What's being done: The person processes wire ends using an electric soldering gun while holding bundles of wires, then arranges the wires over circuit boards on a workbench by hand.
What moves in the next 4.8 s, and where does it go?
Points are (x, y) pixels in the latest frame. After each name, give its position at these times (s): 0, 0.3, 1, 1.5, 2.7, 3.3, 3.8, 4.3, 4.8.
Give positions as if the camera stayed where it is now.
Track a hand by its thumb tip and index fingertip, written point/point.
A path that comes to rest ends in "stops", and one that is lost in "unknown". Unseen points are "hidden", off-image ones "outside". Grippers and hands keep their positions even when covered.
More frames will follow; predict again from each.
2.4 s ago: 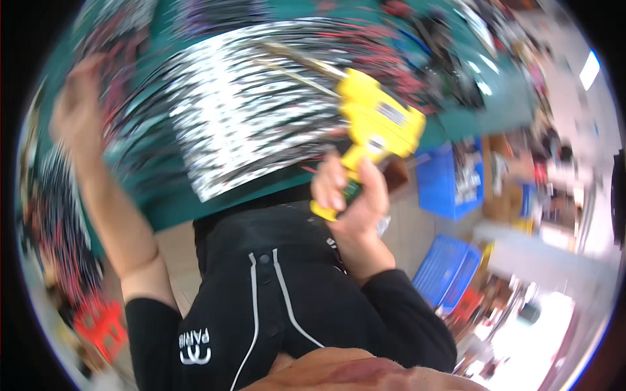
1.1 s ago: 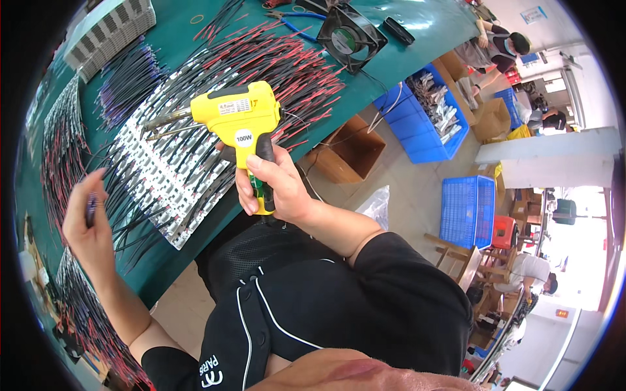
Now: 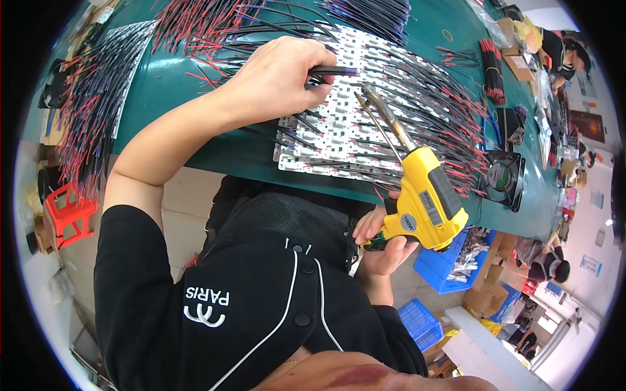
yellow soldering gun: (423, 195) (421, 196) (410, 189) (407, 186) (408, 192) (417, 197) (434, 209) (435, 210) (426, 212)
bundle of black wires with blue tips: (323, 71) (327, 68) (333, 63) (334, 63) (330, 68) (330, 74) (326, 77) (321, 80) (316, 70)
left hand: (325, 85)/(326, 70) (322, 82)/(326, 63) (318, 88)/(315, 75) (319, 88)/(316, 75) (322, 85)/(319, 74) (318, 87)/(320, 71) (278, 0)/outside (324, 83)/(330, 70) (323, 97)/(325, 82)
right hand: (401, 239)/(394, 190) (397, 241)/(391, 194) (390, 236)/(380, 203) (389, 229)/(379, 200) (387, 238)/(378, 207) (395, 242)/(389, 193) (412, 254)/(402, 196) (414, 255)/(406, 198) (403, 255)/(394, 201)

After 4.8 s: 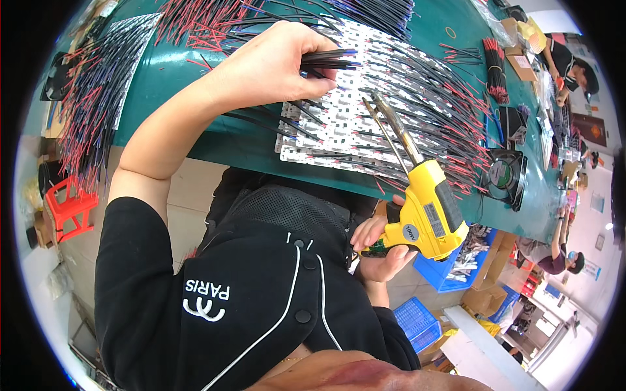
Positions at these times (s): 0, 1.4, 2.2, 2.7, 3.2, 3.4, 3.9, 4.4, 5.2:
yellow soldering gun: (428, 205) (408, 194) (408, 200) (408, 200) (423, 209) (427, 211) (429, 220) (411, 216) (407, 210)
bundle of black wires with blue tips: (319, 61) (327, 78) (326, 75) (323, 77) (319, 76) (319, 79) (321, 88) (325, 88) (329, 91)
left hand: (326, 87)/(328, 73) (316, 95)/(320, 79) (318, 93)/(314, 79) (319, 93)/(319, 74) (321, 87)/(322, 69) outside (325, 95)/(330, 81) (314, 104)/(312, 89) (312, 109)/(316, 91)
right hand: (405, 248)/(396, 194) (386, 238)/(378, 205) (388, 248)/(379, 211) (386, 248)/(378, 207) (399, 253)/(392, 201) (404, 255)/(395, 202) (409, 262)/(398, 210) (389, 263)/(379, 218) (387, 260)/(380, 215)

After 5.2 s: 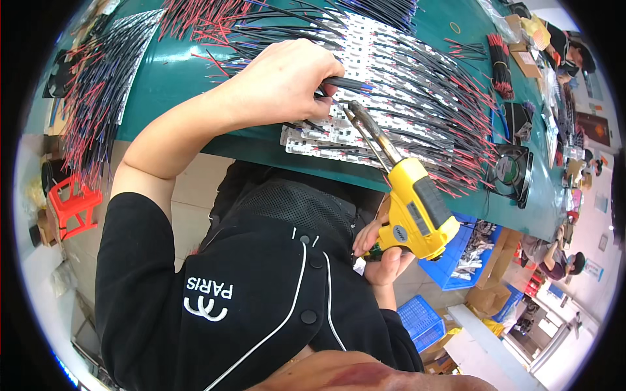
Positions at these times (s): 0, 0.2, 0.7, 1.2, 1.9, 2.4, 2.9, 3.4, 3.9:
yellow soldering gun: (415, 203) (429, 215) (411, 210) (422, 218) (437, 221) (421, 223) (411, 221) (424, 231) (412, 228)
bundle of black wires with blue tips: (335, 83) (336, 83) (336, 88) (338, 91) (330, 93) (324, 94) (324, 95) stops
left hand: (318, 101)/(322, 83) (318, 99)/(324, 80) (323, 102)/(322, 86) (321, 103)/(325, 84) outside (323, 110)/(320, 95) (318, 115)/(317, 101) stops
right hand: (394, 254)/(387, 209) (405, 263)/(399, 208) (390, 259)/(380, 219) (399, 264)/(392, 208) (415, 267)/(406, 208) (400, 271)/(390, 219) (390, 269)/(382, 230) (401, 280)/(393, 219) (390, 278)/(380, 235)

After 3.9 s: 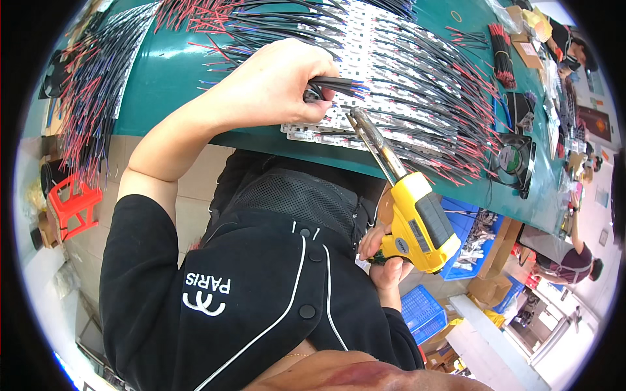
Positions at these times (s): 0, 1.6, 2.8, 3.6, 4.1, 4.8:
yellow soldering gun: (417, 216) (410, 215) (476, 176) (499, 187) (477, 188) (430, 182)
bundle of black wires with blue tips: (328, 83) (327, 86) (293, 86) (331, 8) (311, 6) (340, 48)
white circuit board panels with wires: (363, 76) (363, 76) (366, 68) (380, 53) stops
left hand: (317, 102)/(321, 84) (322, 101)/(325, 81) (296, 131)/(333, 83) (336, 23)/(344, 10) (345, 6)/outside (340, 65)/(342, 50)
right hand: (395, 267)/(384, 224) (385, 263)/(387, 210) (455, 192)/(458, 152) (483, 206)/(485, 166) (446, 219)/(448, 173) (401, 216)/(403, 177)

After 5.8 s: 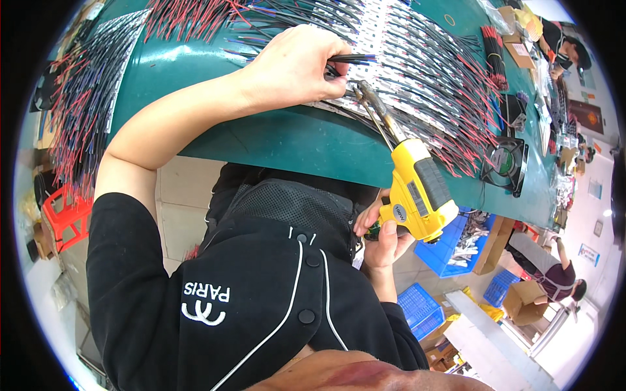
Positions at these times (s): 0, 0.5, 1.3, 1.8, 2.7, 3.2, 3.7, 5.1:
yellow soldering gun: (415, 186) (428, 195) (416, 190) (449, 194) (500, 182) (487, 159) (490, 154) (534, 154)
bundle of black wires with blue tips: (340, 59) (339, 57) (347, 66) (341, 70) (416, 4) outside outside hidden
left hand: (336, 78)/(339, 59) (333, 78)/(335, 66) (334, 80)/(336, 67) (338, 77)/(343, 62) (409, 31)/(405, 6) (400, 20)/(393, 0) outside outside
right hand: (389, 219)/(385, 190) (399, 232)/(395, 198) (390, 227)/(386, 196) (428, 225)/(414, 186) (485, 196)/(487, 164) (471, 174)/(471, 141) (471, 168)/(471, 135) (521, 165)/(513, 132)

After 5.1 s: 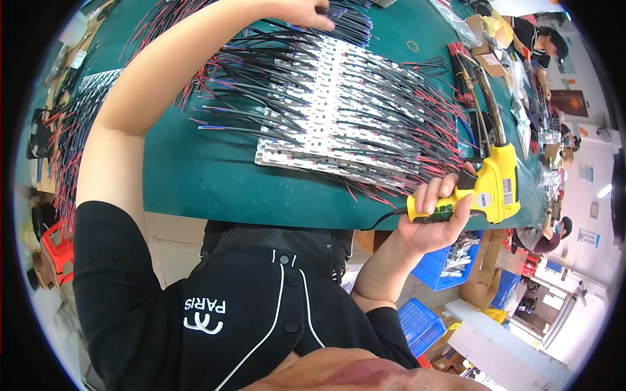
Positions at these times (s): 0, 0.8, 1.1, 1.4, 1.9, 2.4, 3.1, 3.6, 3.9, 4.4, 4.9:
yellow soldering gun: (491, 186) (496, 214) (494, 214) (492, 222) (492, 226) (494, 232) (496, 224) (492, 219) (489, 219) (474, 188) (466, 182)
left hand: (328, 26)/(314, 16) (360, 9)/(354, 5) (373, 1)/outside (355, 19)/(349, 15) (410, 64)/(406, 56) (407, 39)/(400, 34) outside (352, 16)/(354, 19) (355, 24)/(352, 26) (401, 183)/(393, 179) (394, 178)/(386, 176)
right hand: (475, 200)/(469, 165) (484, 223)/(481, 198) (483, 223)/(482, 197) (482, 229)/(479, 206) (480, 232)/(480, 209) (483, 236)/(481, 213) (481, 233)/(480, 204) (476, 227)/(475, 198) (472, 227)/(472, 200) (426, 183)/(453, 167) (414, 178)/(443, 160)

